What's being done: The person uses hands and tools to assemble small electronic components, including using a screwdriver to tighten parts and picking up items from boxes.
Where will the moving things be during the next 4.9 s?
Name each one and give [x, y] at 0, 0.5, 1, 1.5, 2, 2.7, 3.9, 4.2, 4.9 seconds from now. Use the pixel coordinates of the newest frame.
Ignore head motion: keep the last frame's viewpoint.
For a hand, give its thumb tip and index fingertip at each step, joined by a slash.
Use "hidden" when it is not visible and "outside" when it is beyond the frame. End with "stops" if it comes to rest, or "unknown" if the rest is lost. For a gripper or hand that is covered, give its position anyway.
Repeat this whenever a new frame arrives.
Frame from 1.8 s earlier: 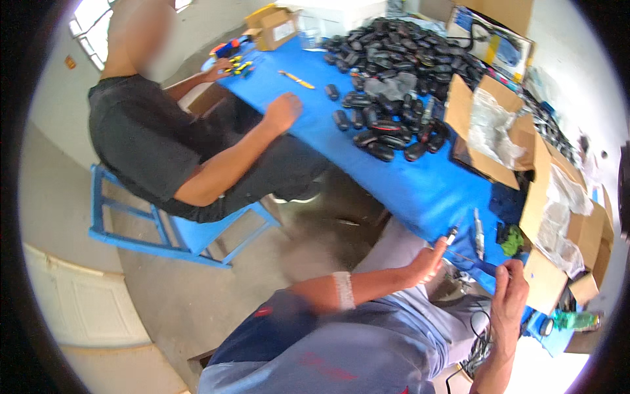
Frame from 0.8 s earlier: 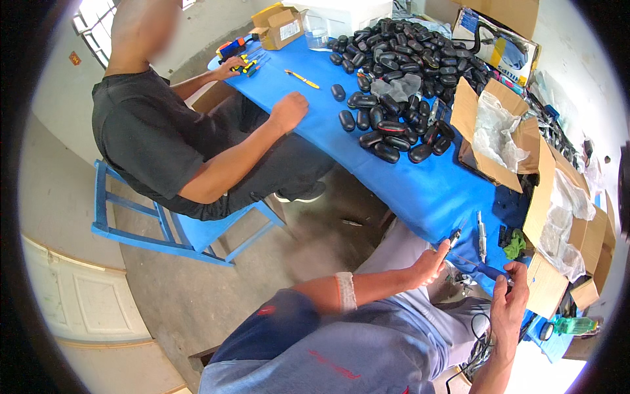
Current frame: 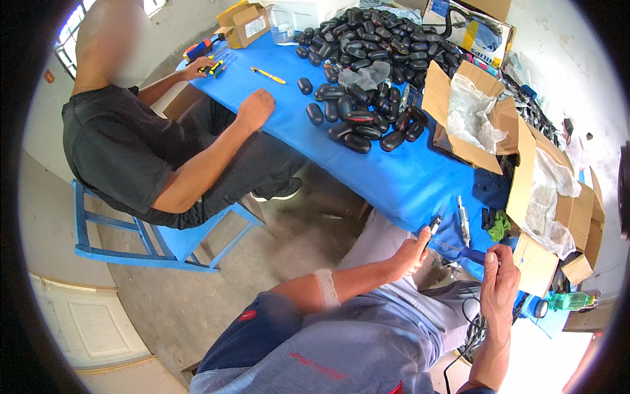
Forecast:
blue-handled screwdriver: [470, 253] [470, 252] [469, 251] [470, 250] [473, 249] [501, 241] [476, 220] stops
right hand: [489, 254]/[492, 254] [488, 257]/[493, 253] [487, 255]/[493, 248] [490, 253]/[493, 250] [490, 256]/[492, 249] [507, 258]/[510, 251] [430, 240]/[431, 243] [431, 241]/[433, 242] [527, 129]/[525, 131]

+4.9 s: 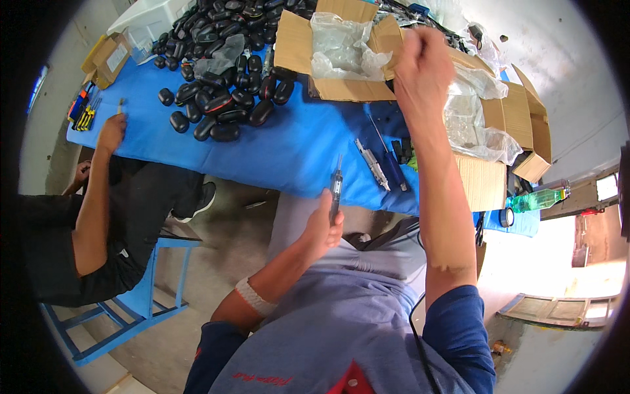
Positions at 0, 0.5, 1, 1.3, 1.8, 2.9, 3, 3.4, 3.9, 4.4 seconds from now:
black plastic handle assembly: [336, 192] [335, 193] [353, 212] [360, 223] [368, 238] [371, 246] [371, 244] [368, 238] [365, 238] [357, 233]
thin metal shaft: [340, 163] [340, 161] [365, 178] [372, 194] [382, 210] [384, 223] [385, 221] [380, 214] [376, 218] [358, 243]
left hand: [326, 190]/[335, 221] [325, 189]/[336, 220] [342, 206]/[346, 240] unknown
right hand: [410, 39]/[410, 42] [407, 151]/[400, 154] [385, 175]/[370, 175] [382, 183]/[372, 188] [386, 200]/[379, 208] [390, 218]/[381, 223] [392, 217]/[383, 222] [368, 237]/[375, 245] [366, 242]/[371, 252] [356, 262]/[361, 266]

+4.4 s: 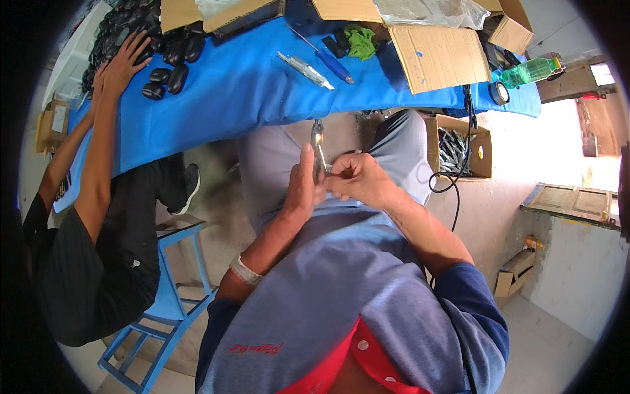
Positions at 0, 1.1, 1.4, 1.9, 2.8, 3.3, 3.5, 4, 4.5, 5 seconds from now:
black plastic handle assembly: [318, 150] [390, 108] [446, 2] outside [368, 81] [384, 82] [367, 76] [336, 95] [329, 107] [367, 104]
thin metal shaft: [323, 161] [414, 99] outside outside [365, 63] [383, 66] hidden hidden hidden outside
left hand: [303, 147]/[318, 178] [361, 90]/[388, 134] [348, 76]/[362, 115] [297, 82]/[311, 107] [347, 73]/[371, 85] [364, 71]/[391, 87] [353, 69]/[375, 109] [320, 89]/[344, 135] [309, 105]/[335, 143] [349, 92]/[369, 135]
right hand: [328, 182]/[336, 185] [409, 84]/[408, 93] outside/[452, 7] outside [386, 59]/[386, 55] [391, 63]/[395, 61] [422, 35]/[420, 40] outside/[379, 2] outside/[382, 3] [382, 79]/[390, 86]

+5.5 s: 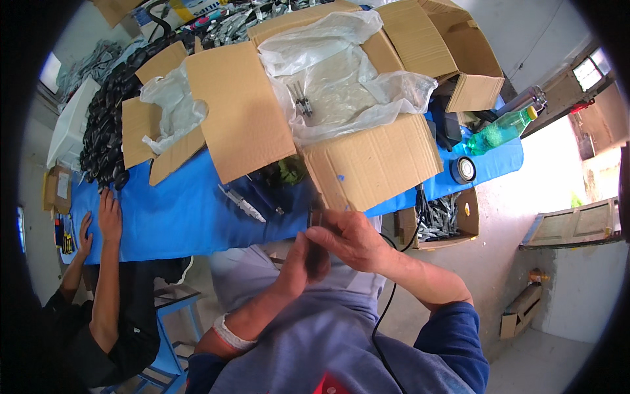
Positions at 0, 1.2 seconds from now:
left hand: [296, 230]/[317, 265] [294, 245]/[312, 274]
right hand: [311, 233]/[322, 238] [310, 257]/[322, 250]

